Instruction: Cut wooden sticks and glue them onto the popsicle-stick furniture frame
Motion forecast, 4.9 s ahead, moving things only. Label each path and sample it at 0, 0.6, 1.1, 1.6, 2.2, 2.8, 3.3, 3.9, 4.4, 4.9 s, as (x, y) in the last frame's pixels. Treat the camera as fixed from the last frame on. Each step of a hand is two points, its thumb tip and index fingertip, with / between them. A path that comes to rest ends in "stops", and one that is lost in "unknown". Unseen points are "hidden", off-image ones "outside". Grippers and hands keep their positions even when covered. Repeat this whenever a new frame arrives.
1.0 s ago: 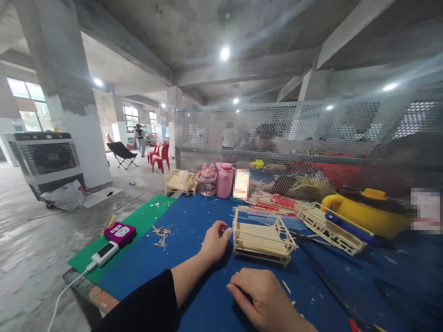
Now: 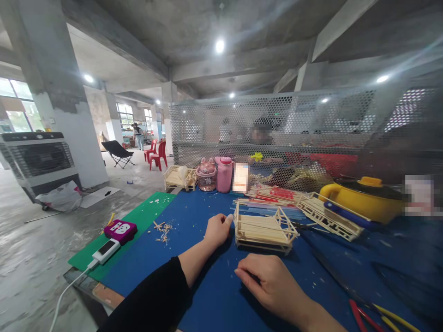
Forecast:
red and yellow handled scissors: (353, 297) (353, 297) (353, 297) (353, 297) (353, 297) (353, 297) (353, 297) (364, 323) (355, 301) (381, 311)
left hand: (233, 215)/(232, 226) (238, 227)/(236, 230) (239, 233)/(238, 230) (238, 232)/(238, 230) (228, 222)/(229, 219) (238, 229)/(238, 227) (247, 240)/(247, 240) (247, 225)/(245, 208) (232, 216)/(236, 214) (236, 221)/(246, 226)
right hand: (239, 270)/(242, 282) (257, 237)/(249, 233) (247, 236)/(240, 233) (246, 234)/(241, 235) (301, 228)/(293, 223) (312, 223)/(306, 223) (373, 308)/(387, 320) outside/(368, 324) (350, 285)/(333, 259) (310, 269)/(298, 266)

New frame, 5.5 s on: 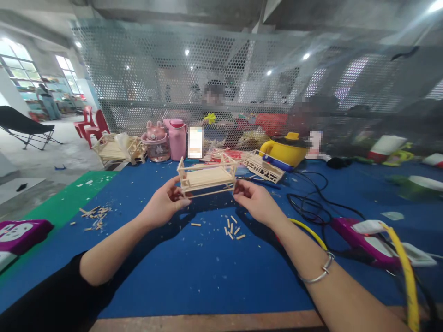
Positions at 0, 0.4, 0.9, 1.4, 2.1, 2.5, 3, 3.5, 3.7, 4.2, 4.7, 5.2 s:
wooden stick furniture frame: (207, 178) (203, 183) (200, 172) (210, 188) (211, 188) (211, 187) (212, 186) (212, 183) stops
short wooden stick piece: hidden hidden hidden hidden hidden (231, 220) (230, 216) (199, 201) (199, 194) (195, 194) (196, 194) (201, 192)
left hand: (192, 201)/(190, 178) (188, 202)/(186, 182) (186, 194)/(185, 179) (190, 210)/(195, 186) stops
right hand: (235, 195)/(229, 186) (239, 202)/(237, 202) (234, 211)/(233, 213) (231, 224)/(234, 225) (235, 221)/(238, 227) (237, 220)/(237, 227) (235, 217)/(231, 221) (201, 197)/(203, 196) (198, 195)/(198, 195) (195, 192)/(194, 196) (197, 192)/(195, 197) (200, 190)/(199, 194)

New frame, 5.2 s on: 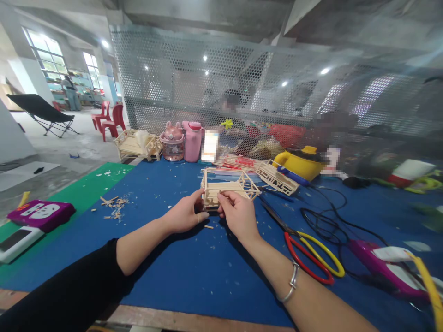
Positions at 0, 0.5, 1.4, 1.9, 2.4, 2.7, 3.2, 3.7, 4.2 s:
blue handled cutting pliers: (271, 190) (271, 190) (271, 190) (271, 190) (282, 179) (302, 171) (302, 199) (270, 203) (246, 219)
short wooden stick piece: (218, 196) (216, 200) (224, 214) (229, 227) (228, 220) (252, 211) (254, 236) (228, 204) (227, 204)
left hand: (207, 216)/(211, 192) (205, 209)/(209, 188) (228, 213)/(223, 218) (236, 225)/(227, 234) (231, 219)/(228, 227) (248, 212)/(251, 221) (255, 232)/(253, 246) (226, 201)/(226, 217) (227, 206)/(226, 214)
right hand: (219, 194)/(215, 197) (217, 199)/(214, 201) (290, 241)/(288, 237) (290, 218)/(289, 219) (278, 179)/(276, 184) (318, 180)/(318, 194) (281, 251)/(248, 202) (257, 218)/(249, 202) (239, 237)/(231, 209)

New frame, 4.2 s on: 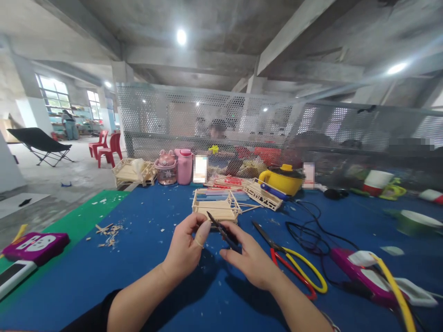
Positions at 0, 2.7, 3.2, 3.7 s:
short wooden stick piece: (209, 220) hidden hidden (218, 236)

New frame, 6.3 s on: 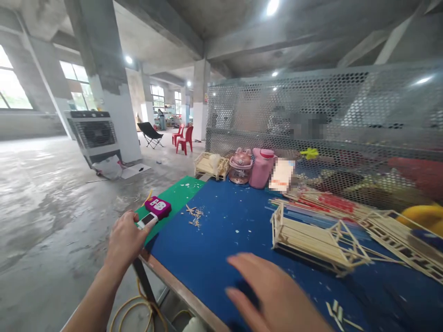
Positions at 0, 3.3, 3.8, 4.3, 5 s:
short wooden stick piece: hidden hidden (345, 284) (332, 298) (327, 298)

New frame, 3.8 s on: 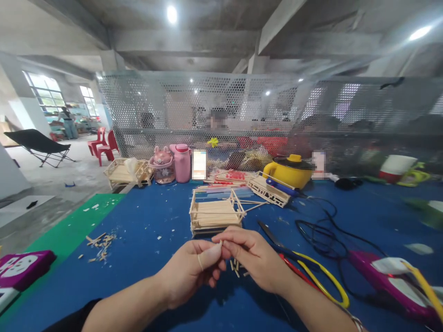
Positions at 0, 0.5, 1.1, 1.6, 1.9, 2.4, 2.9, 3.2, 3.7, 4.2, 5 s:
red and yellow handled scissors: (289, 255) (289, 255) (289, 259) (289, 263) (289, 260) (333, 254) (227, 255) (216, 274) (216, 276) (212, 280) (216, 293)
short wooden stick piece: (221, 243) (217, 260) (214, 262) hidden hidden hidden (186, 230) (185, 232) hidden hidden hidden
left hand: (223, 247)/(227, 260) (217, 257)/(217, 273) (220, 263)/(212, 264) (213, 252)/(209, 263) (216, 257)/(210, 265) (211, 251)/(208, 259) (188, 228)/(195, 247) (187, 230)/(194, 250) (193, 235)/(201, 256) (189, 243)/(200, 265) (195, 259)/(200, 278)
right hand: (222, 242)/(210, 244) (218, 260)/(209, 265) (287, 265)/(292, 253) (299, 281)/(295, 261) (316, 287)/(297, 261) (349, 274)/(332, 238) (215, 274)/(214, 235) (204, 301)/(206, 260) (199, 304)/(207, 260) (199, 304)/(199, 265) outside/(200, 276)

